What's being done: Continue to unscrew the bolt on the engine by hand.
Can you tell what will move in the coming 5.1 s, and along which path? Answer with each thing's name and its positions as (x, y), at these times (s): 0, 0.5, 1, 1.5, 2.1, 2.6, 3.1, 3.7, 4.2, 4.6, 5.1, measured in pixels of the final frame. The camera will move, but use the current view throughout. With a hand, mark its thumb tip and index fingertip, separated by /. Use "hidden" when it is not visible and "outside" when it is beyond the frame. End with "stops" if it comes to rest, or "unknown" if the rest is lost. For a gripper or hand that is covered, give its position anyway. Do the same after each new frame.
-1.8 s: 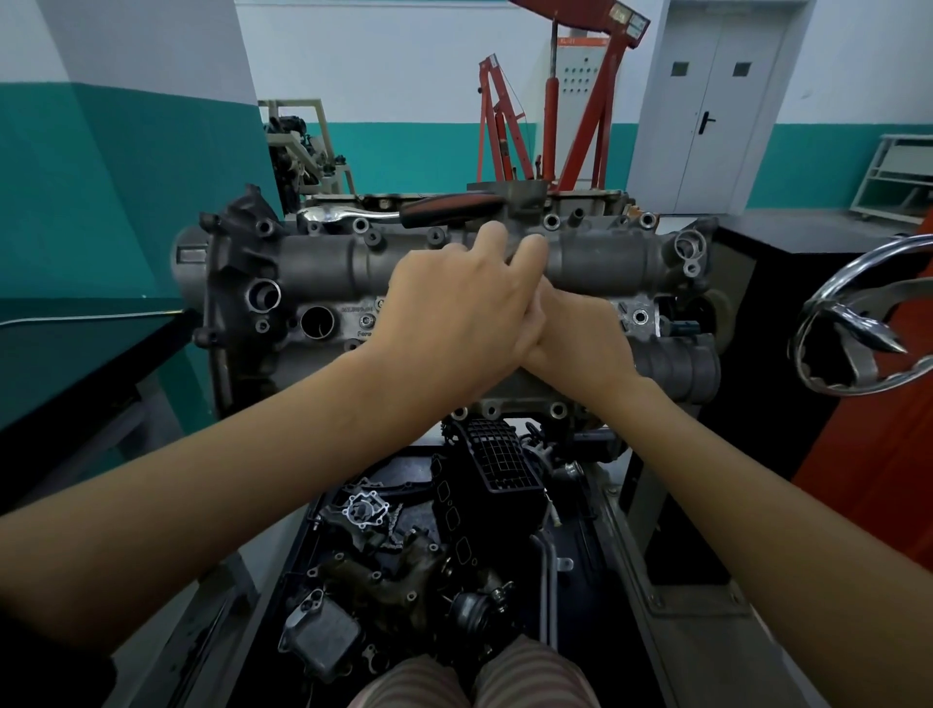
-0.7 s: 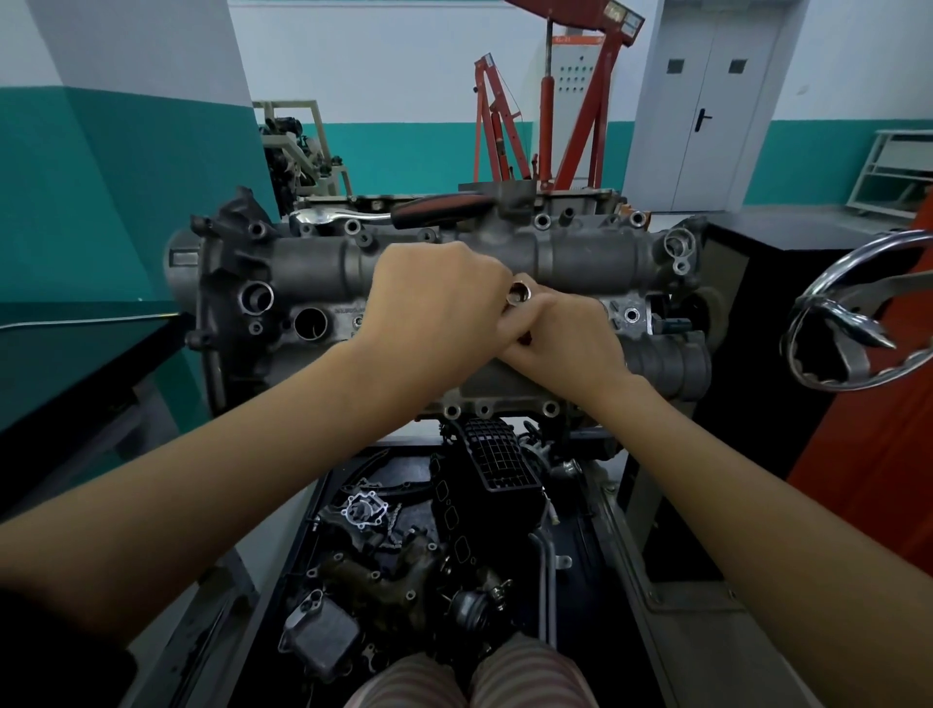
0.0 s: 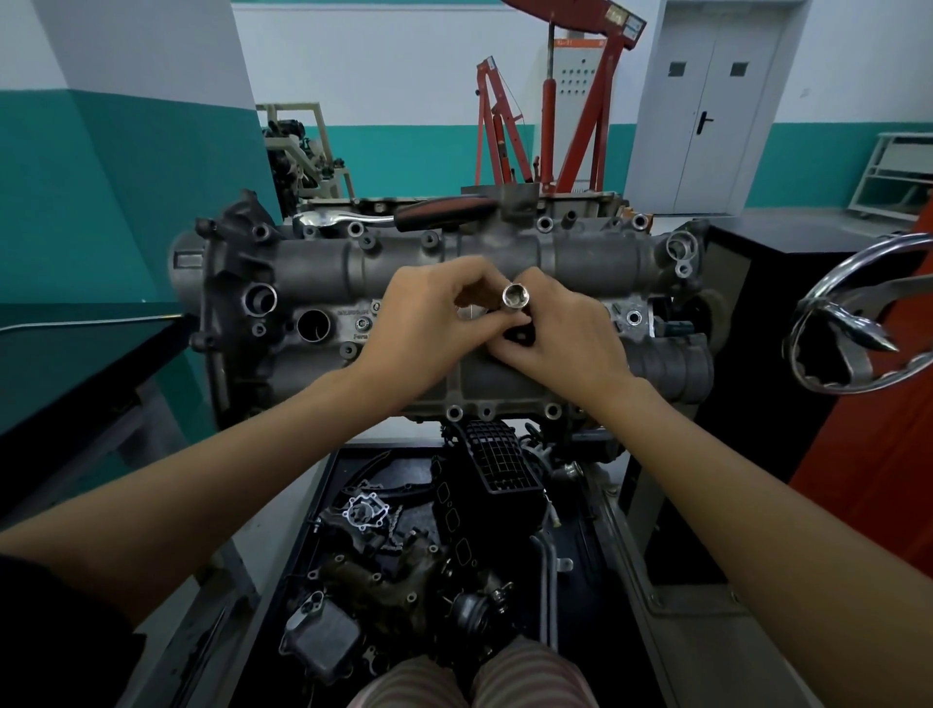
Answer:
left hand: (524, 316)/(514, 305) (518, 305)/(535, 247) (536, 314)/(547, 270) (545, 318)/(504, 297) (536, 321)/(532, 301) (528, 311)/(549, 271) (557, 280)/(496, 283) (549, 281)/(473, 316) (542, 271)/(470, 288) (541, 285)/(499, 275) (545, 281)/(491, 285)
right hand: (486, 321)/(520, 306) (505, 313)/(509, 292) (500, 314)/(516, 314) (491, 323)/(523, 324) (493, 322)/(519, 324) (491, 316)/(514, 312) (500, 314)/(525, 332) (489, 319)/(522, 335) (479, 315)/(501, 303) (493, 313)/(511, 299) (485, 317)/(511, 303)

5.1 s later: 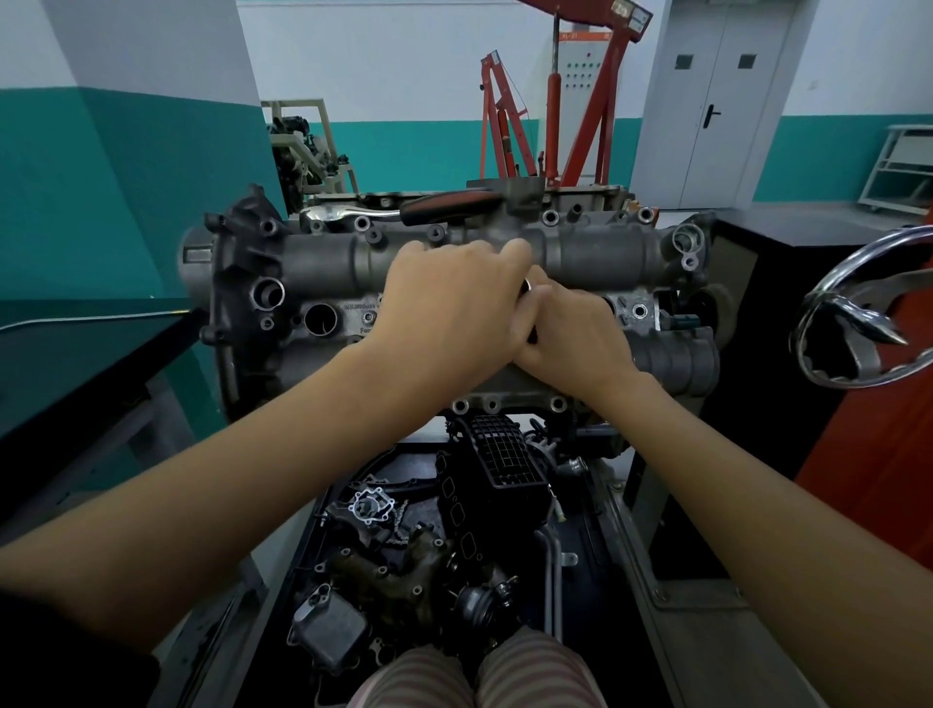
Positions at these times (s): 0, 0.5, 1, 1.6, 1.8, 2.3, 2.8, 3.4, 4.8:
left hand: (550, 274)/(497, 278) (544, 287)/(483, 295) (573, 302)/(502, 277) (564, 284)/(505, 282) (549, 287)/(512, 279) (497, 290)/(500, 294) (551, 277)/(498, 273) (548, 270)/(503, 268) (562, 274)/(476, 309)
right hand: (491, 311)/(517, 297) (494, 311)/(523, 310) (498, 313)/(526, 317) (513, 309)/(539, 335) (512, 312)/(535, 338) (508, 317)/(535, 333) (510, 310)/(532, 325) (512, 308)/(532, 325) (499, 320)/(535, 333)

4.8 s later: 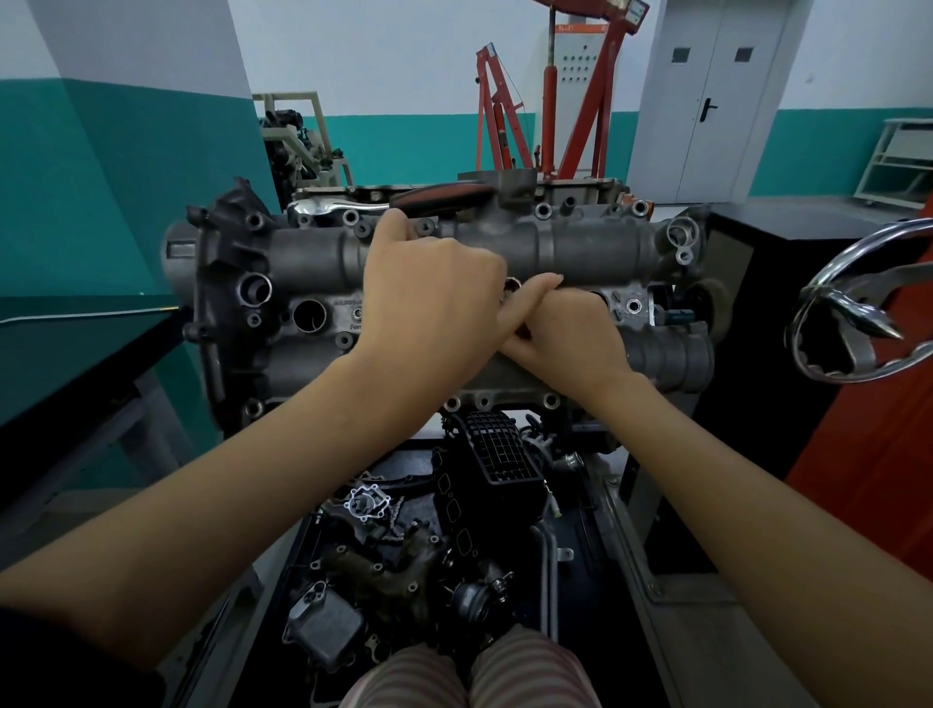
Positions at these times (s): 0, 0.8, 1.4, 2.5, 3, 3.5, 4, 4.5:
left hand: (553, 268)/(466, 305) (545, 262)/(477, 284) (552, 271)/(465, 306) (536, 266)/(488, 265) (528, 271)/(487, 271) (536, 270)/(487, 278) (532, 266)/(478, 289) (533, 270)/(480, 286)
right hand: (491, 315)/(528, 328) (489, 305)/(519, 311) (490, 309)/(524, 325) (499, 300)/(521, 323) (492, 306)/(509, 302) stops

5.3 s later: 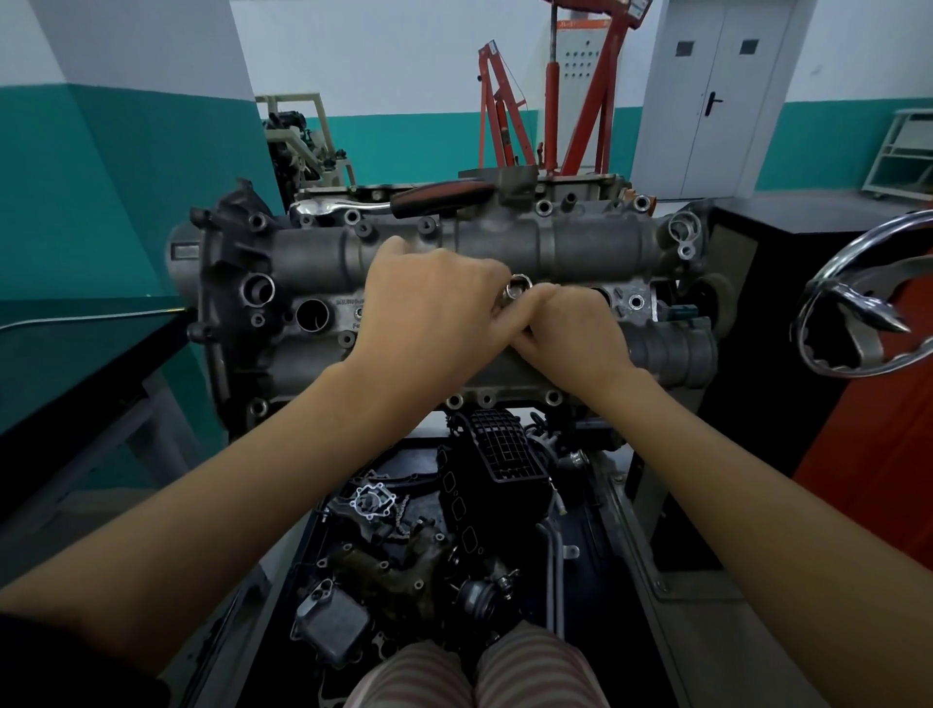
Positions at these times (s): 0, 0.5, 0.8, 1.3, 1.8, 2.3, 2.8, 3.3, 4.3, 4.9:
left hand: (551, 279)/(472, 313) (541, 267)/(467, 299) (524, 277)/(501, 260) (544, 263)/(500, 272) (534, 295)/(512, 279) (403, 354)/(391, 311) (429, 346)/(426, 345) (467, 336)/(489, 291) (488, 317)/(506, 300) (491, 310)/(506, 293)
right hand: (495, 306)/(533, 326) (488, 308)/(528, 324) (484, 304)/(513, 296) (487, 306)/(510, 291) (498, 308)/(510, 291) (500, 303)/(503, 288) (500, 298)/(514, 296) (485, 305)/(517, 302) (489, 303)/(518, 312) (502, 294)/(526, 311)

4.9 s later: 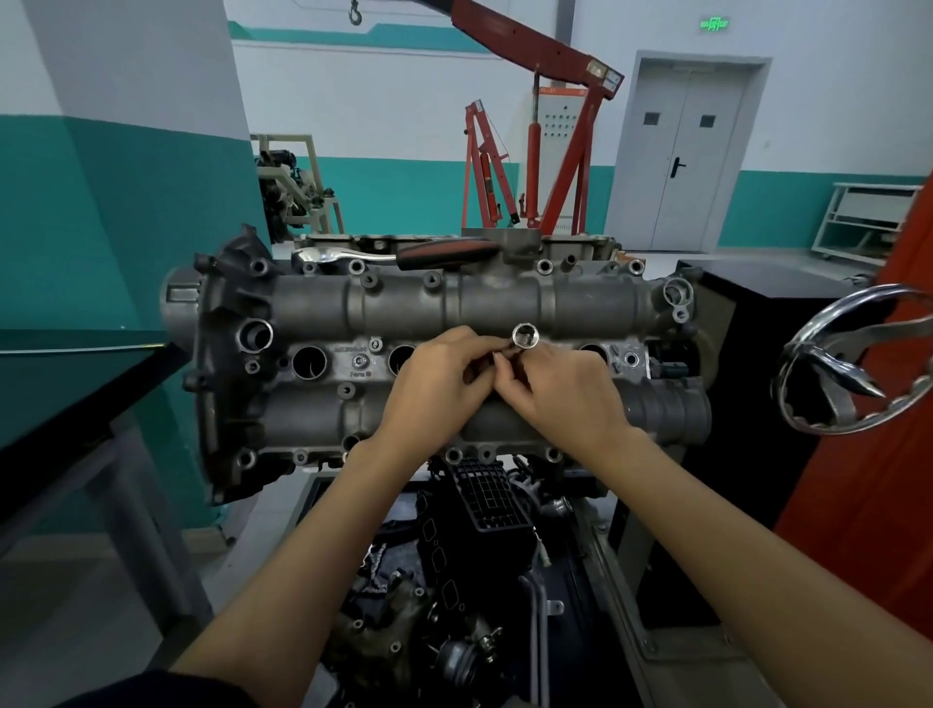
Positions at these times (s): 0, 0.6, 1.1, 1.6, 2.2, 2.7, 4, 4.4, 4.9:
chrome socket extension bar: (525, 337) (526, 344) (506, 341) (516, 354) (521, 342) (512, 349) (518, 348) (514, 343) (518, 350)
left hand: (491, 363)/(505, 346) (502, 360)/(483, 363) (491, 358)/(486, 360) (496, 366)/(484, 372) (490, 373)/(477, 385) (487, 368)/(482, 378) (488, 375)/(483, 386) (493, 371)/(481, 376) (494, 369)/(481, 384)
right hand: (503, 349)/(525, 365) (485, 345)/(525, 368) (483, 356)/(517, 366) (498, 355)/(522, 366) (496, 350)/(519, 365) (487, 353)/(521, 375) (491, 355)/(523, 371) stops

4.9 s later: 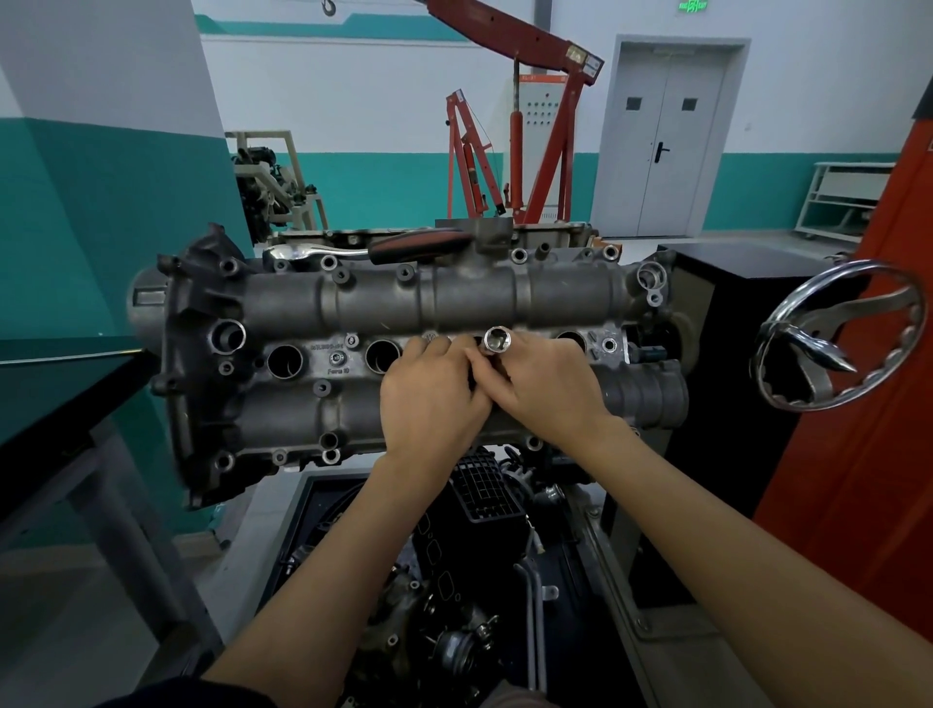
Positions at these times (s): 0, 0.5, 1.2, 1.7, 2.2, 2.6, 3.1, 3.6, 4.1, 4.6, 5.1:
right hand: (473, 343)/(500, 362) (463, 350)/(499, 355) (468, 348)/(498, 348) (478, 344)/(499, 346) (475, 343)/(499, 355) (469, 348)/(499, 349) (479, 344)/(499, 352) (461, 345)/(503, 370) (472, 346)/(497, 342) (472, 341)/(502, 362) (468, 346)/(501, 368)

